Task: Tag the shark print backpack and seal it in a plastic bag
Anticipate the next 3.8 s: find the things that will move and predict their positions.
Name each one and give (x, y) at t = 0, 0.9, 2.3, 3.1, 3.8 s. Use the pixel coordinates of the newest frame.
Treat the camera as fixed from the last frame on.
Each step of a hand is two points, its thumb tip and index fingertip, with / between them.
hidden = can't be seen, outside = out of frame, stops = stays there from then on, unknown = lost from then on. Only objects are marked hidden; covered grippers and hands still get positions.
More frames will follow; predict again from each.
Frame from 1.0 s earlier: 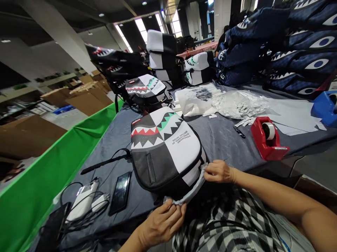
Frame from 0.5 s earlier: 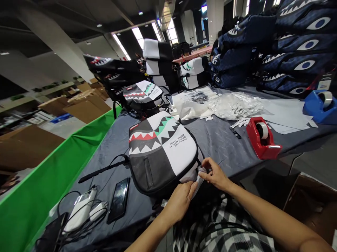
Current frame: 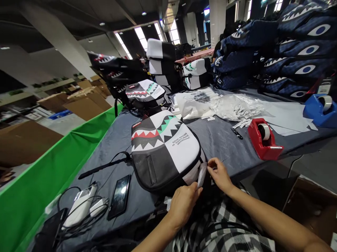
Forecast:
black and white shark print backpack: (165, 153) (169, 147) (162, 141) (166, 142) (167, 142)
left hand: (198, 188)/(197, 194) (185, 196)/(185, 182) (200, 175)/(200, 175) (200, 171)/(199, 176) (200, 172)/(203, 167)
right hand: (207, 164)/(208, 165) (196, 178)/(194, 177) (284, 151)/(286, 158) (200, 173)/(203, 176) (202, 175)/(204, 177)

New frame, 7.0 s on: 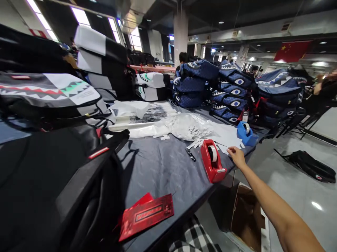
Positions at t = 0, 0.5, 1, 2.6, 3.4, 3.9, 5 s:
red hang tags: (146, 216) (146, 216) (146, 216) outside outside outside outside
small translucent plastic bag: (227, 143) (225, 142) (233, 173) (148, 251) (166, 227) hidden outside
right hand: (226, 148)/(228, 150) (225, 146)/(226, 149) (217, 175)/(221, 179) outside (156, 223)/(166, 213) unknown

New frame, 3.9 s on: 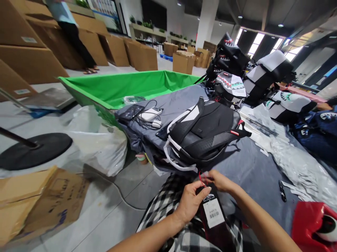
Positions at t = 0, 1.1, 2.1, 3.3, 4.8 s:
red hang tags: (213, 213) (203, 184) (203, 188) hidden hidden
small translucent plastic bag: hidden (205, 179) (204, 193) (197, 190) (195, 194)
left hand: (210, 189)/(209, 195) (195, 175)/(193, 173) (198, 171)/(197, 170) (198, 169)/(198, 169) (199, 171)/(198, 169)

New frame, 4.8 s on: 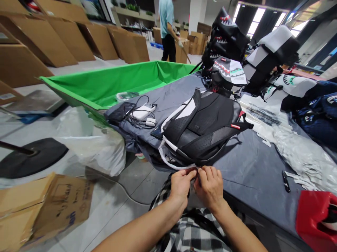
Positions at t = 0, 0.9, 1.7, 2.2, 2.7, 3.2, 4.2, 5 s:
red hang tags: hidden hidden (204, 197) (201, 193) (201, 194) (202, 195) (201, 185) (200, 188)
small translucent plastic bag: (195, 196) hidden (204, 194) (200, 189) (201, 189) (202, 190) (201, 185) (200, 185)
left hand: (198, 171)/(197, 168) (201, 182)/(203, 182) (206, 172)/(206, 169) (203, 171)/(198, 172) unknown
right hand: (198, 174)/(197, 171) (202, 169)/(200, 173) (204, 167)/(203, 171) (327, 227)/(318, 227) outside (299, 228)/(293, 239) (205, 169)/(207, 172) (204, 169)/(204, 172)

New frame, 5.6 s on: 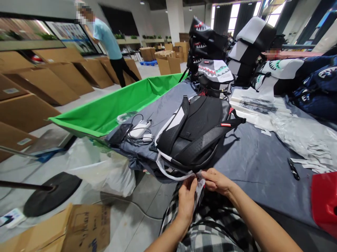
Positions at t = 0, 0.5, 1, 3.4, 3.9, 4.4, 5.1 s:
black and white shark print backpack: (195, 134) (203, 139) (205, 142) (209, 124) (205, 124) (215, 140) (218, 136)
red hang tags: (200, 190) (216, 195) (221, 193) hidden hidden hidden hidden
small translucent plastic bag: (200, 189) (216, 196) (221, 191) hidden hidden hidden hidden
left hand: (196, 180)/(196, 178) (209, 188)/(204, 197) (208, 186)/(205, 195) (172, 107)/(176, 112) (192, 80)/(188, 85) (205, 101)/(204, 103) (235, 108)/(250, 98)
right hand: (202, 173)/(208, 186) (226, 183)/(224, 183) (212, 202)/(208, 187) (180, 112)/(186, 119) (192, 96)/(193, 99) (226, 149)/(221, 149) (249, 98)/(250, 103)

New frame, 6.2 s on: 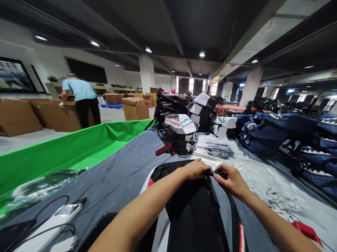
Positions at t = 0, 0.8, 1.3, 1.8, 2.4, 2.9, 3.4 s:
black and white shark print backpack: (195, 211) (181, 231) (181, 221) outside (180, 240) (180, 225) (178, 220)
right hand: (214, 174)/(215, 175) (188, 168)/(191, 163) (189, 170)/(190, 164) (194, 193)/(190, 186) (186, 178)/(185, 173) (197, 172)/(192, 166) (192, 175)/(189, 168)

